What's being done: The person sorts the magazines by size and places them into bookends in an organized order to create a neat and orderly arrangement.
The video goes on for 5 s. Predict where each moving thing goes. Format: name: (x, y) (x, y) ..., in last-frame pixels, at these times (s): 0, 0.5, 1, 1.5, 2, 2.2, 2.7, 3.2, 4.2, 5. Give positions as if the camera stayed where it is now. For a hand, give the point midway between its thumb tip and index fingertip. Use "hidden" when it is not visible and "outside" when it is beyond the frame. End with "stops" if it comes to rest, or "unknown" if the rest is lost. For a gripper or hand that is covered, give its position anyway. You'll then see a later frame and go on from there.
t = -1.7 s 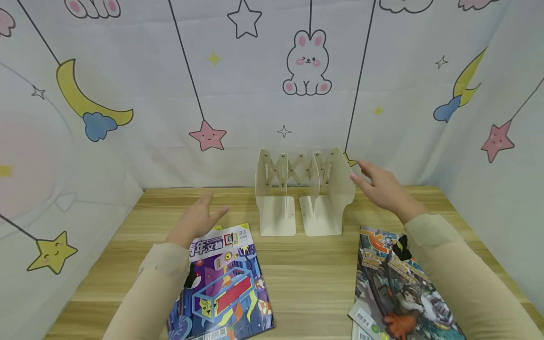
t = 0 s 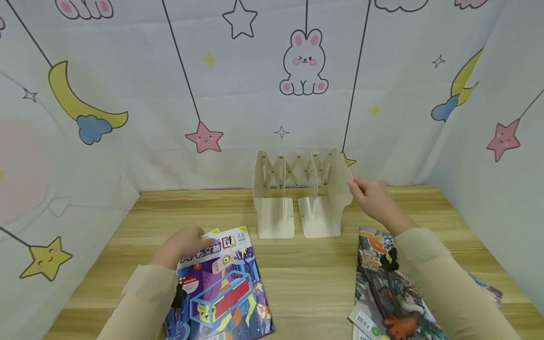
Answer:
left hand: (207, 238) (204, 241) (197, 240) (190, 242) (189, 239) (185, 236) (183, 230) (180, 234) (180, 231) (194, 224)

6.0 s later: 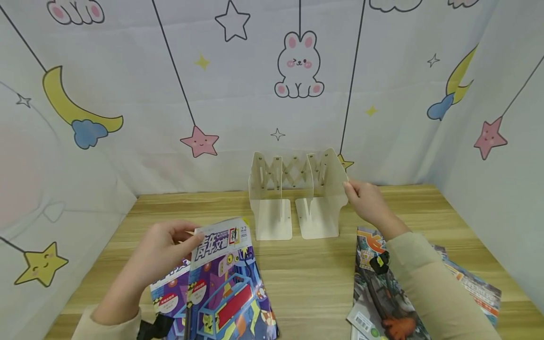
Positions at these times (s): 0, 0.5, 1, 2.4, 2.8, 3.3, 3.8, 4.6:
purple illustrated magazine: (229, 288) (233, 288) (234, 287) (240, 276) (244, 271) (244, 268) (245, 265) (248, 251)
left hand: (203, 231) (210, 231) (215, 230) (215, 215) (215, 211) (214, 210) (215, 206) (217, 195)

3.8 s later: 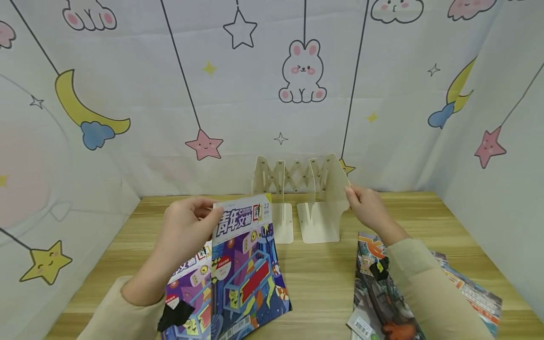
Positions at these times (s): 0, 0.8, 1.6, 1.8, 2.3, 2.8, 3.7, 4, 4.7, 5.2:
purple illustrated magazine: (247, 267) (251, 253) (252, 236) (251, 231) (251, 223) (251, 214) (259, 207) (259, 203) (255, 193) (256, 194)
left hand: (219, 208) (221, 198) (220, 191) (219, 188) (221, 185) (224, 180) (228, 183) (229, 180) (231, 174) (235, 178)

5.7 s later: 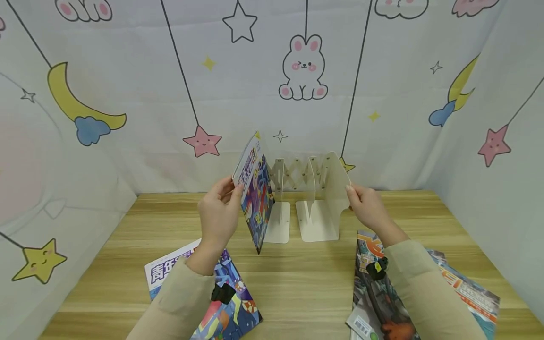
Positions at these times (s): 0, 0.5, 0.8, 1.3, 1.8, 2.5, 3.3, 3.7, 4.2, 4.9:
left hand: (235, 180) (234, 184) (233, 187) (233, 191) (230, 197) (225, 205) (217, 213) (215, 216) (210, 220) (206, 227)

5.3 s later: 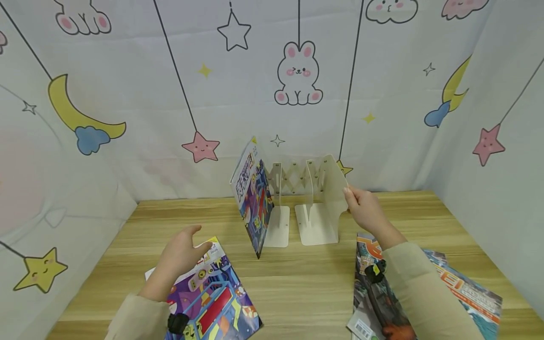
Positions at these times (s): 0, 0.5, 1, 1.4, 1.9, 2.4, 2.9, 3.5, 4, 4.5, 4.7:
left hand: (202, 234) (201, 238) (199, 241) (197, 243) (191, 248) (183, 254) (182, 262) (176, 269) (171, 269) (166, 266) (164, 265)

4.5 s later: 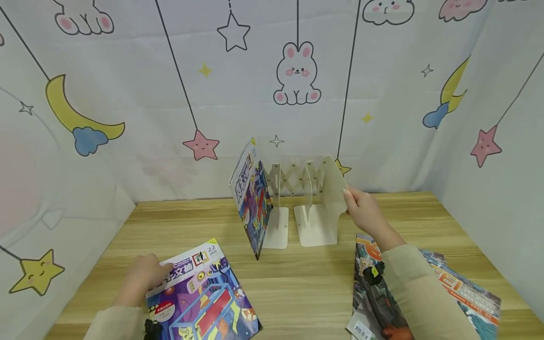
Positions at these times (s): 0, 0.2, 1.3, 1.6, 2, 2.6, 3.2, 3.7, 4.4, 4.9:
left hand: (164, 268) (162, 267) (155, 261) (156, 261) (157, 259) (157, 256) (157, 253) (158, 251) (157, 248) (157, 244)

